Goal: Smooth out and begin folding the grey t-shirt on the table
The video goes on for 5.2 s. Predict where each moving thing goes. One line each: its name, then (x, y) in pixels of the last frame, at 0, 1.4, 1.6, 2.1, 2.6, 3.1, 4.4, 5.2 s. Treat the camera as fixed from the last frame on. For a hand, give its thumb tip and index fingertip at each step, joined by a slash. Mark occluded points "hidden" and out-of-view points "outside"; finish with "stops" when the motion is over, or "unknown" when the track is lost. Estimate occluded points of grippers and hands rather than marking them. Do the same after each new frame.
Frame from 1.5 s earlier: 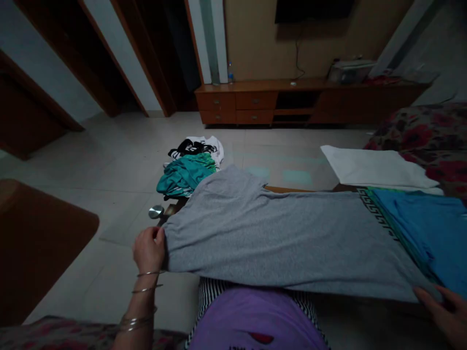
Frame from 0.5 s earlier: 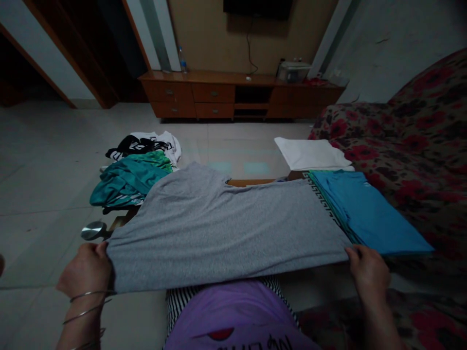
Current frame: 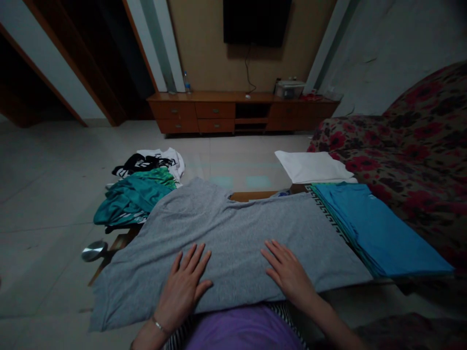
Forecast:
grey t-shirt: (233, 251) (238, 233) (247, 234) (246, 237) (245, 238) (244, 236) (242, 247) (244, 257)
left hand: (212, 280)/(213, 253) (216, 183)/(219, 182) (234, 203)/(237, 194) (233, 210)/(233, 195) (228, 201)/(230, 194) (223, 194)/(229, 196) (143, 258)/(131, 252) (103, 290)/(91, 283)
right hand: (267, 270)/(259, 253) (268, 199)/(262, 194) (265, 208)/(261, 199) (305, 186)/(300, 184) (306, 193)/(305, 192) (299, 192)/(299, 192) (357, 272)/(369, 270) unknown

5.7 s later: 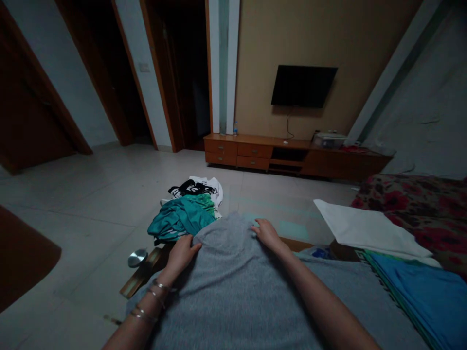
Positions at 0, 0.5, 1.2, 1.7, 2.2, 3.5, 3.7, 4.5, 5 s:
grey t-shirt: (266, 306) (253, 285) (266, 299) (279, 315) (279, 314) (278, 314) (284, 311) (274, 315) (274, 316)
left hand: (200, 243)/(194, 244) (199, 234)/(196, 234) (210, 270)/(219, 250) (201, 265)/(210, 254) (204, 241)/(196, 227) (191, 247)/(188, 238) (195, 242)/(190, 232) (195, 246)/(196, 238) (193, 249)/(196, 240)

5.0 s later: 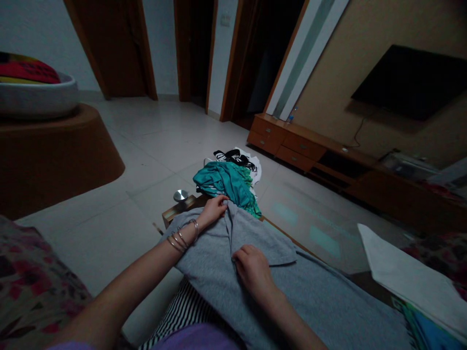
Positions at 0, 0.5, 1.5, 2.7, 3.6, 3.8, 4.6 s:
left hand: (227, 207)/(230, 201) (226, 201)/(230, 201) (278, 282)/(290, 266) (291, 240)/(294, 239) (246, 267)/(261, 271) (249, 254)/(259, 259) (225, 201)/(230, 203)
right hand: (238, 261)/(233, 263) (238, 269)/(234, 267) (304, 255)/(298, 255) (295, 244)/(290, 238) (306, 254)/(301, 244) (308, 254)/(302, 244) (287, 261)/(280, 253)

